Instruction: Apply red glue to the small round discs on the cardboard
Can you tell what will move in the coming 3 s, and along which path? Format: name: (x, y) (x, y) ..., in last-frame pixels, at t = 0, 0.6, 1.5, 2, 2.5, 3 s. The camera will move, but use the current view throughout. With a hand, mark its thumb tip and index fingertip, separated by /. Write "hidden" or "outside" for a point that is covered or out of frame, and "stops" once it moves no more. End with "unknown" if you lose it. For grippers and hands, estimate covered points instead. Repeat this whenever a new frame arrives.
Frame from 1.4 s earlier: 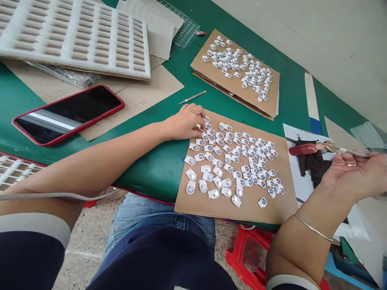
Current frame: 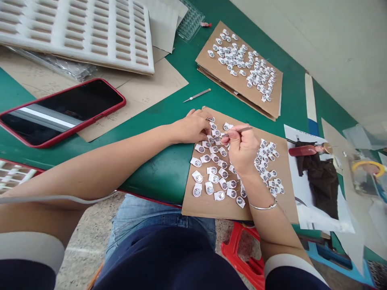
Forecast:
thin metal applicator tool: (236, 132) (242, 137) (234, 137) (233, 142) stops
right hand: (232, 130)/(229, 134) (241, 135)/(237, 137) (229, 135)/(227, 140) (227, 141)/(224, 144) (231, 142)/(228, 144) (231, 141)/(227, 143)

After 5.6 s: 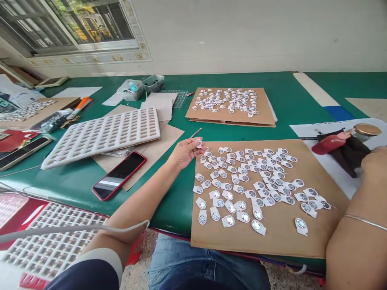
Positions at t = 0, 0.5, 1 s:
small round disc with white tab: (199, 145) (202, 148) (209, 149)
left hand: (200, 140)/(203, 140) (201, 145)/(204, 145) (209, 145)/(210, 145)

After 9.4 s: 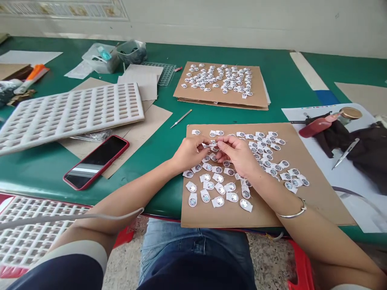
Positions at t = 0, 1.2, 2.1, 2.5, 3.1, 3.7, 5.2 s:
left hand: (209, 149)/(212, 145) (209, 148)/(212, 145) (213, 149)/(215, 140) (215, 146)/(213, 144) (215, 146)/(213, 145) (213, 140)/(210, 148) (209, 139)/(208, 148)
right hand: (217, 142)/(215, 142) (215, 150)/(212, 144) (218, 147)/(217, 146) (220, 147)/(217, 145) (218, 148)/(216, 146) (216, 148)/(214, 145) (217, 142)/(213, 138)

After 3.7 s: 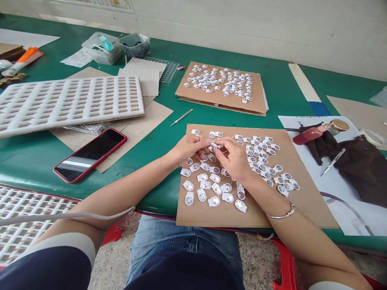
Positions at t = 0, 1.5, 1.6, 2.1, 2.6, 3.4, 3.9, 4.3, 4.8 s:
small round disc with white tab: (215, 145) (207, 144) (209, 146) (212, 152) (213, 147) (211, 146) stops
right hand: (216, 148)/(214, 145) (217, 143)/(213, 139) (213, 150)/(211, 142) (212, 159)/(212, 151) (216, 149)/(216, 146) (212, 148)/(211, 147) stops

